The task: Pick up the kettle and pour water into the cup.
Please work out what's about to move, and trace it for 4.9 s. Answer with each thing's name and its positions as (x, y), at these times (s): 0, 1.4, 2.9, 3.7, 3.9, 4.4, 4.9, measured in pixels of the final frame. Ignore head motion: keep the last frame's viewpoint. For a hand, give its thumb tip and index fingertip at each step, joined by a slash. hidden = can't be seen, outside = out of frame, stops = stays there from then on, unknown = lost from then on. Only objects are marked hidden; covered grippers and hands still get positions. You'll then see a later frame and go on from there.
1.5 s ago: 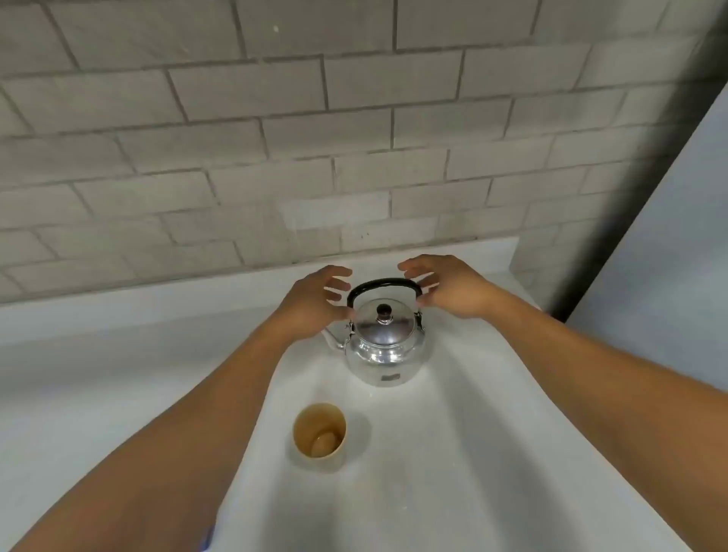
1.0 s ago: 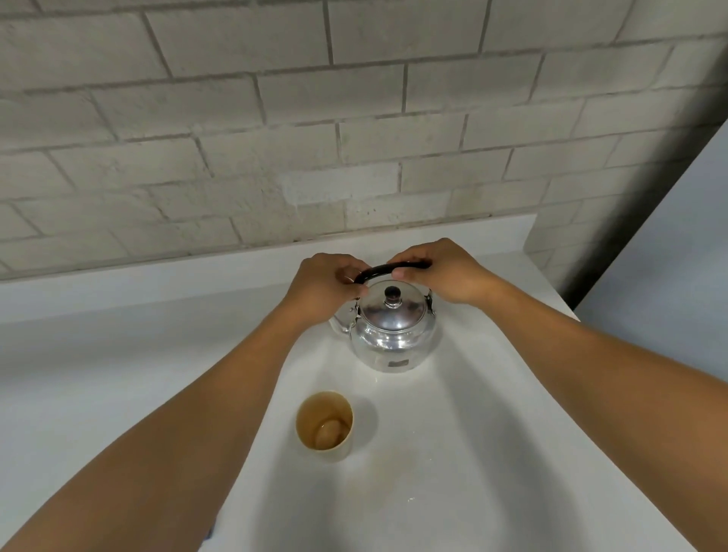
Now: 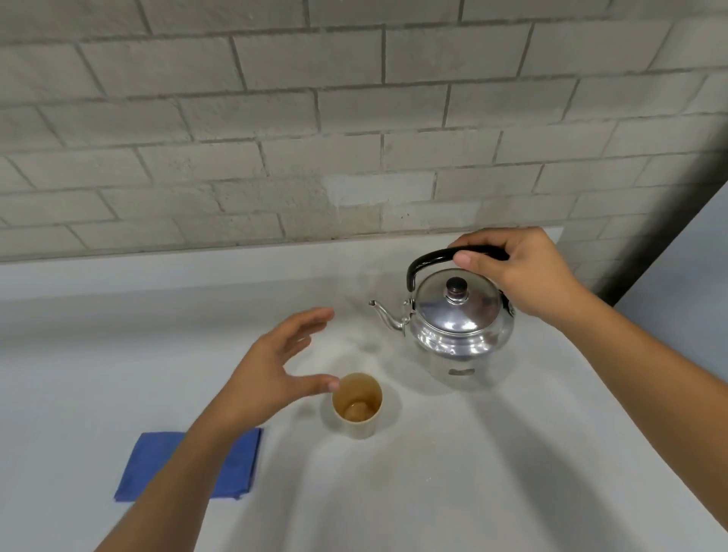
silver kettle with black handle: (460, 320) (463, 380) (478, 375) (482, 373) (486, 373) (483, 375) (477, 388)
left hand: (341, 389)/(331, 315) (372, 433)/(354, 377) stops
right hand: (456, 255)/(452, 245) (432, 335)/(421, 325) (416, 339)/(410, 334) (410, 338)/(406, 334) (410, 338)/(406, 332) (440, 326)/(433, 319) (466, 334)/(460, 322)

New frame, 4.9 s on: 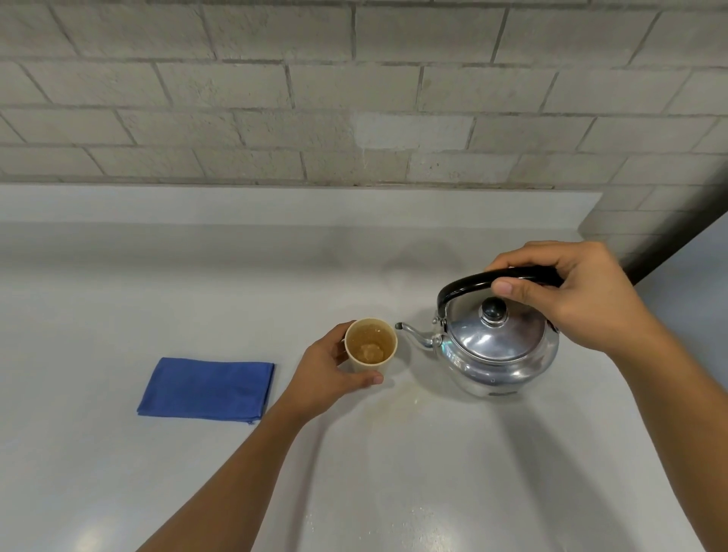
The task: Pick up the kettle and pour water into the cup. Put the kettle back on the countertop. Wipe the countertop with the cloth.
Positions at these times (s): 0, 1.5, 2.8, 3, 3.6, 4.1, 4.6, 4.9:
silver kettle with black handle: (497, 343) (450, 280) stops
blue folded cloth: (207, 389) (207, 389) (207, 389) (207, 389) (204, 392) (190, 401) (315, 455) (391, 485)
left hand: (384, 378)/(368, 326) (430, 243)/(439, 225) (270, 329)/(278, 295) (225, 356)/(237, 330) (178, 371)/(197, 355) (165, 387)/(171, 390) (274, 436)/(278, 431) (347, 467)/(350, 461)
right hand: (495, 285)/(490, 274) (467, 229)/(461, 220) (297, 310)/(285, 280) (255, 347)/(247, 325) (248, 374)/(260, 354) (248, 384)/(247, 386) (382, 422)/(369, 413) (448, 447)/(432, 440)

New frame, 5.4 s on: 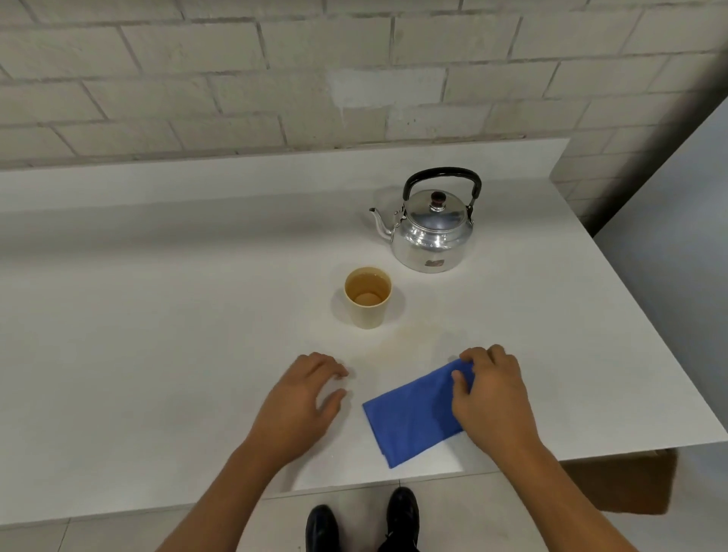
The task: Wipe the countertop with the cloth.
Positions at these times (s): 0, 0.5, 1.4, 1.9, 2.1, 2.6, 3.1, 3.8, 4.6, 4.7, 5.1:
blue folded cloth: (423, 412) (440, 402) (462, 363) (409, 353) (435, 373) (378, 370) (419, 371) (374, 392) (331, 424) (360, 402) (377, 377)
left hand: (344, 393)/(346, 373) (317, 394)/(308, 346) (316, 394)/(308, 346) (325, 418)/(307, 346) (325, 420)/(306, 345) (324, 420)/(305, 344) (295, 414)/(281, 347) (278, 416)/(266, 349) (277, 447)/(261, 347) (278, 445)/(261, 347) (300, 377)/(292, 348)
right hand: (461, 377)/(462, 360) (441, 387)/(478, 355) (465, 380)/(450, 355) (408, 372)/(395, 346) (447, 397)/(426, 370) (374, 392)/(364, 359) (422, 395)/(412, 359) (395, 414)/(367, 391) (346, 447)/(320, 431) (378, 421)/(353, 406) (392, 381)/(378, 361)

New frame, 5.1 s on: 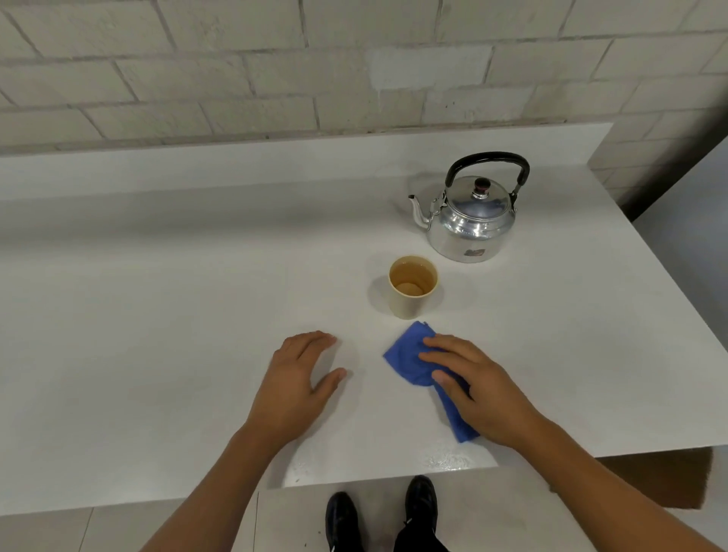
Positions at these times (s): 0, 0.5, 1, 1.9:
blue folded cloth: (428, 369) (448, 377) (439, 393) (267, 327)
left hand: (344, 368)/(332, 338) (408, 348)/(403, 334) (391, 375)/(387, 372) (211, 331)/(203, 331)
right hand: (439, 373)/(424, 353) (474, 394)/(484, 377) (485, 410)/(489, 412) (313, 317)/(311, 301)

